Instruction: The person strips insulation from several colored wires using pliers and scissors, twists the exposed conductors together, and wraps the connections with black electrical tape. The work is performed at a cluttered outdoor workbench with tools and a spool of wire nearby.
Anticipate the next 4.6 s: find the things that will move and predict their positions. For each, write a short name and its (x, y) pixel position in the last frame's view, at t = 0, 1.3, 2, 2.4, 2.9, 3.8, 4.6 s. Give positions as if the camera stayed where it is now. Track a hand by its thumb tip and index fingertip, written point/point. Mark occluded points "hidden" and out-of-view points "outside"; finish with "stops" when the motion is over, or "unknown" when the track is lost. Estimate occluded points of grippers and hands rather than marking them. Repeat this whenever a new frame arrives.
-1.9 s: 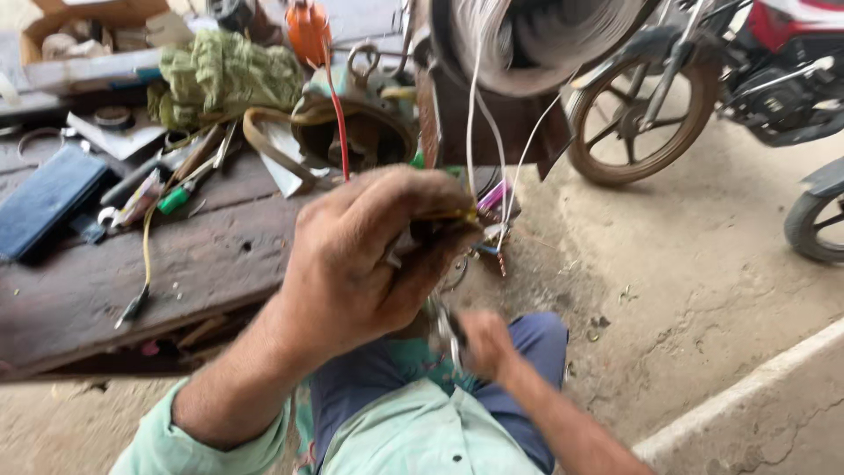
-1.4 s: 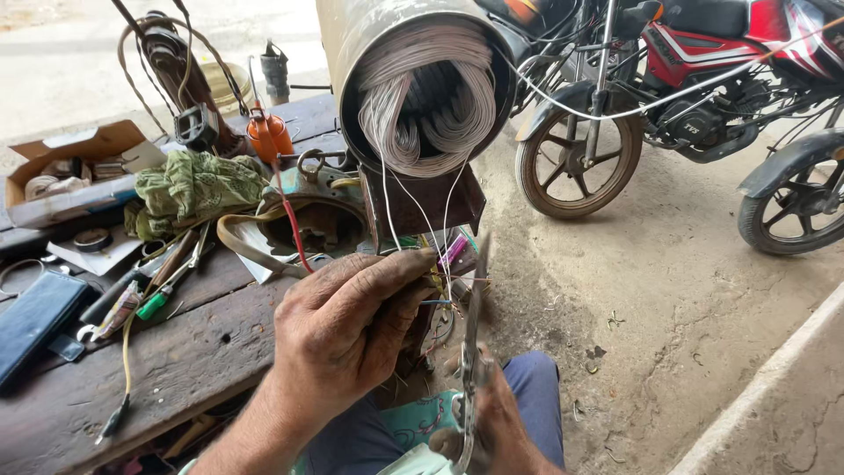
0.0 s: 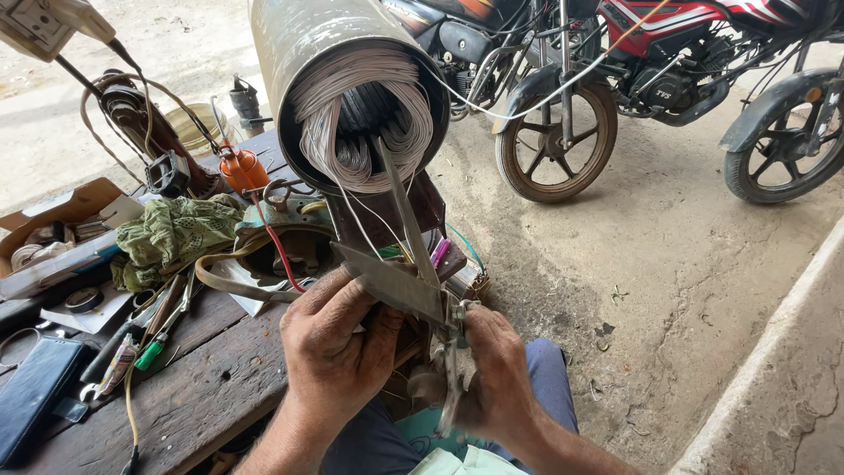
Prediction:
large metal scissors: (443, 314) (269, 306) (300, 307) stops
sheathed cable with red, yellow and blue wires: (283, 296) (238, 330) (217, 316) (225, 311) (273, 317) (351, 334) (324, 311)
thin white lead wire: hidden hidden hidden hidden (351, 185) hidden (451, 82)
left hand: (401, 290)/(398, 267) (362, 312)/(340, 281) (321, 292)/(310, 279) (331, 304)/(325, 280) (231, 316)/(203, 290) (429, 418)/(447, 373) (319, 339)/(325, 300)
right hand: (412, 390)/(441, 327) (344, 345)/(341, 325) (323, 299)/(290, 271) (345, 279)/(334, 275) (391, 277)/(364, 260) (316, 208)/(296, 193) (426, 214)/(401, 220)

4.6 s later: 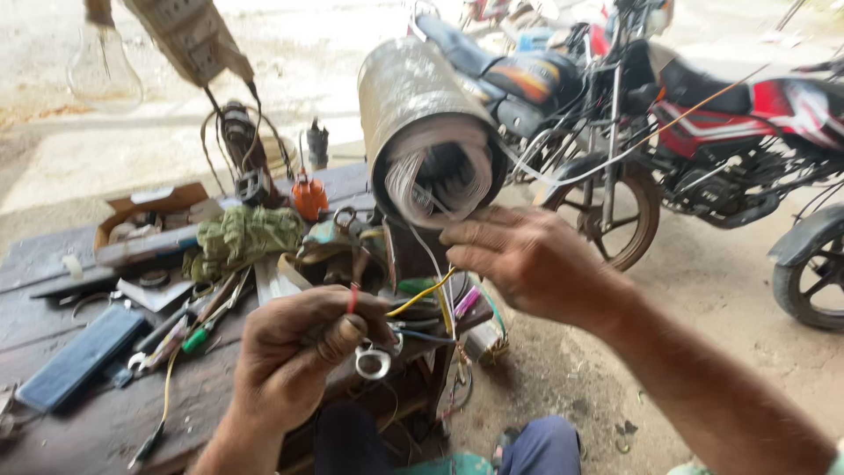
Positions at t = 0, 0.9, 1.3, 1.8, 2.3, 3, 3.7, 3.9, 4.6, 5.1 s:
sheathed cable with red, yellow and blue wires: (376, 314) (368, 304) (397, 298) (405, 302) (397, 306) (388, 312) (401, 302) stops
thin white lead wire: (508, 156) (522, 225) (502, 236) (516, 262) (522, 264) (538, 278) (525, 269) (520, 264) (513, 251) (512, 244)
left hand: (367, 336)/(379, 305) (458, 315)/(473, 300) (489, 329)/(505, 308) (502, 344)/(504, 336) (489, 350)/(500, 323) (493, 343)/(496, 328) (512, 334)/(519, 323) (513, 331)/(518, 318) (515, 338)/(522, 328) (512, 338)/(520, 331)
right hand: (468, 257)/(446, 258) (526, 292)/(529, 245) (524, 334)/(519, 325) (515, 376)/(518, 354) (545, 340)/(526, 356) (556, 348)/(533, 348) (531, 362)/(520, 356) (526, 360)/(520, 354) (535, 331)/(543, 321) (519, 337)/(530, 328)

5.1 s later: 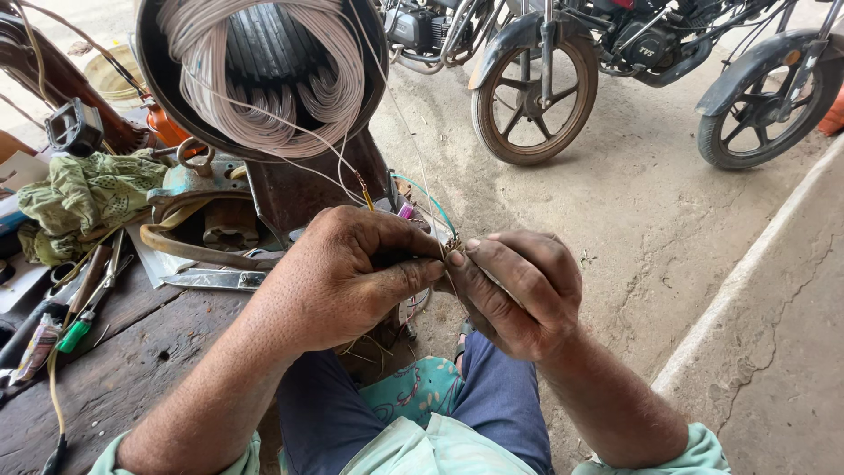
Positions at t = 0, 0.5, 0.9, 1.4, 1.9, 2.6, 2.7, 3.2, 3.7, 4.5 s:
sheathed cable with red, yellow and blue wires: (270, 265) (292, 256) (285, 268) (302, 256) (296, 264) (302, 264) (301, 259) (297, 264) (292, 272) (249, 266)
thin white lead wire: (417, 152) (412, 158) (412, 168) (417, 164) (415, 163) (418, 167) (419, 167) (412, 172) (407, 172) (421, 202)
left hand: (432, 275)/(443, 262) (435, 257)/(440, 243) (429, 270)/(433, 252) (441, 261)/(451, 244) (437, 265)/(442, 250) (443, 264)/(447, 247) (442, 263)/(448, 251) (434, 263)/(439, 248) (427, 275)/(434, 259) (401, 283)/(404, 245)
right hand: (444, 268)/(452, 259) (458, 268)/(457, 256) (456, 271)/(493, 260) (469, 260)/(451, 261) (448, 279)/(465, 261) (476, 264)/(469, 257) (479, 270)/(458, 268) (451, 279)/(466, 267) (446, 277)/(475, 262) (444, 251)/(432, 254)

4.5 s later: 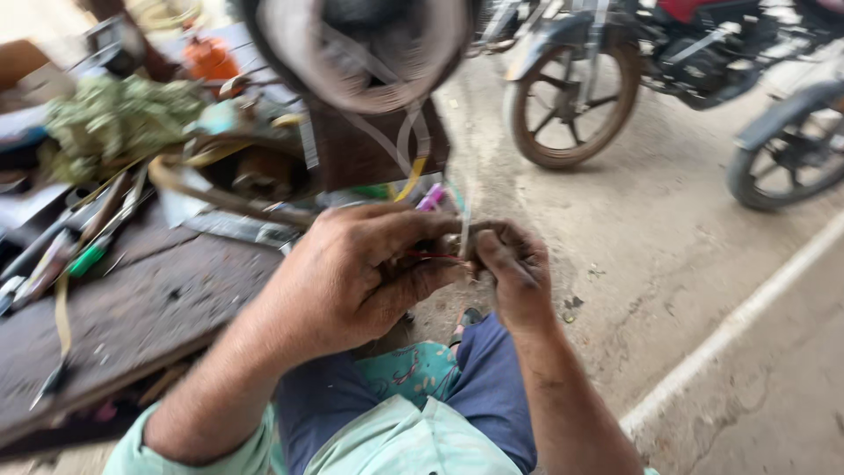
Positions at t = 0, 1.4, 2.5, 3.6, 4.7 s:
dark-handled pliers: hidden (441, 286) (486, 312) (479, 308) (472, 308)
sheathed cable with red, yellow and blue wires: (297, 220) (299, 238) (315, 223) (329, 216) (317, 214)
thin white lead wire: (471, 185) (463, 160) (447, 156) stops
left hand: (450, 266)/(457, 226) (345, 284)/(333, 273) (442, 265)/(440, 246) (439, 260)/(437, 243) (437, 257)/(437, 242)
right hand: (480, 239)/(464, 240) (430, 314)/(436, 315) (481, 344)/(487, 317) (475, 336)/(484, 301) (461, 345)/(491, 292)

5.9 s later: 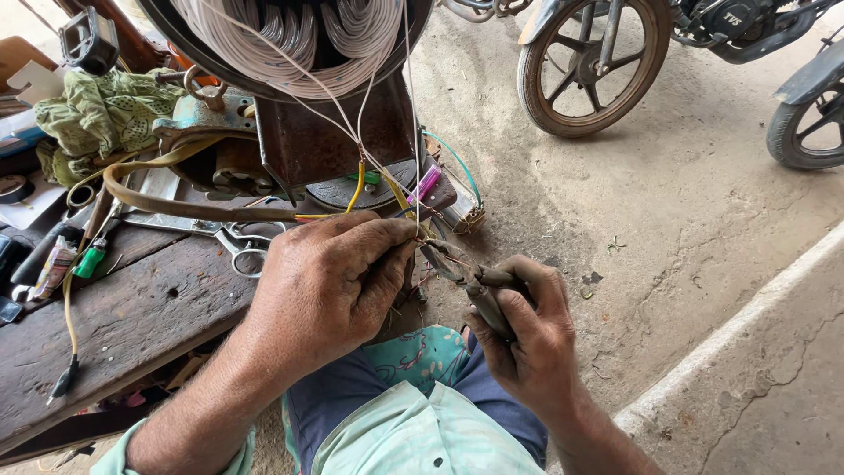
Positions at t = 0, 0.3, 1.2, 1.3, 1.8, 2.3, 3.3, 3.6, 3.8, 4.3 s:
large metal scissors: (214, 230) (214, 230) (214, 230) (214, 230) (214, 230) (214, 230) (450, 347) (475, 296) (462, 270) (464, 262)
dark-handled pliers: (477, 286) (465, 315) (469, 296) (459, 314) (419, 311) (394, 275) (339, 199) stops
sheathed cable with red, yellow and blue wires: (283, 215) (284, 211) (279, 215) (280, 212) (241, 222) (233, 238) (287, 237) (304, 239) stops
thin white lead wire: (417, 145) (418, 145) (419, 149) (415, 147) (408, 183) (413, 159) (415, 153) (428, 134) (441, 140) (447, 140)
left hand: (407, 259)/(414, 229) (408, 256)/(418, 231) (400, 262)/(405, 235) (401, 260)/(406, 236) (335, 269)/(341, 218) (170, 303)/(168, 292) (404, 285)/(441, 236) (457, 264)/(470, 226) (460, 278)/(483, 225) (467, 270)/(479, 237)
right hand: (468, 314)/(487, 293) (494, 334)/(479, 355) (456, 339)/(459, 322) (478, 342)/(453, 337) (403, 335)/(407, 321) (275, 260)/(266, 245) (434, 388)/(435, 329) (440, 357)/(467, 285) (423, 340)/(462, 266) (431, 339)/(454, 253)

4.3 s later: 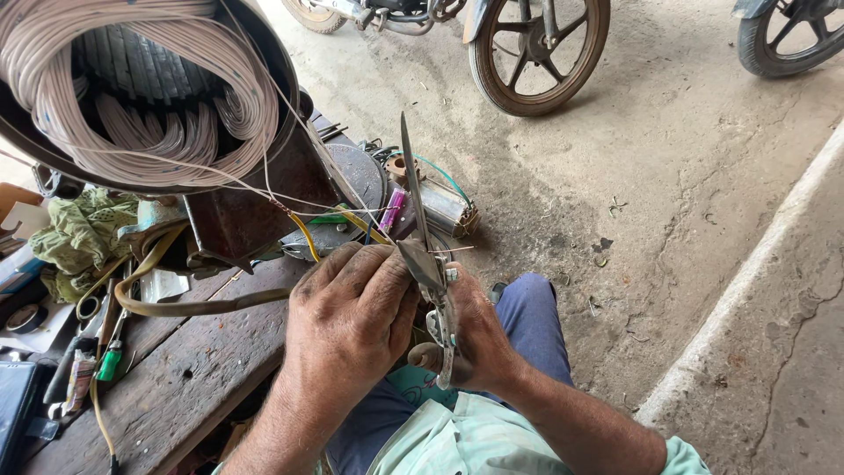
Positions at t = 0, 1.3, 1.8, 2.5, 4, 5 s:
large metal scissors: (433, 274) (370, 328) (206, 311) (195, 329) stops
dark-handled pliers: (319, 241) (319, 241) (316, 245) (311, 250) (432, 302) (422, 316)
sheathed cable with red, yellow and blue wires: (277, 294) (211, 328) (202, 326) (275, 310) (252, 326) (241, 312)
thin white lead wire: (346, 182) (252, 223) (252, 223) (252, 223) (326, 197) (364, 196)
left hand: (419, 287)/(417, 254) (302, 300)/(284, 285) (280, 278)/(273, 283) (397, 376)/(383, 358) (352, 290)/(362, 271) (360, 312)/(352, 293)
right hand: (413, 357)/(422, 269) (375, 363)/(401, 334) (281, 324)/(280, 306) (341, 291)/(334, 263) (421, 334)/(435, 298) (416, 332)/(415, 311)

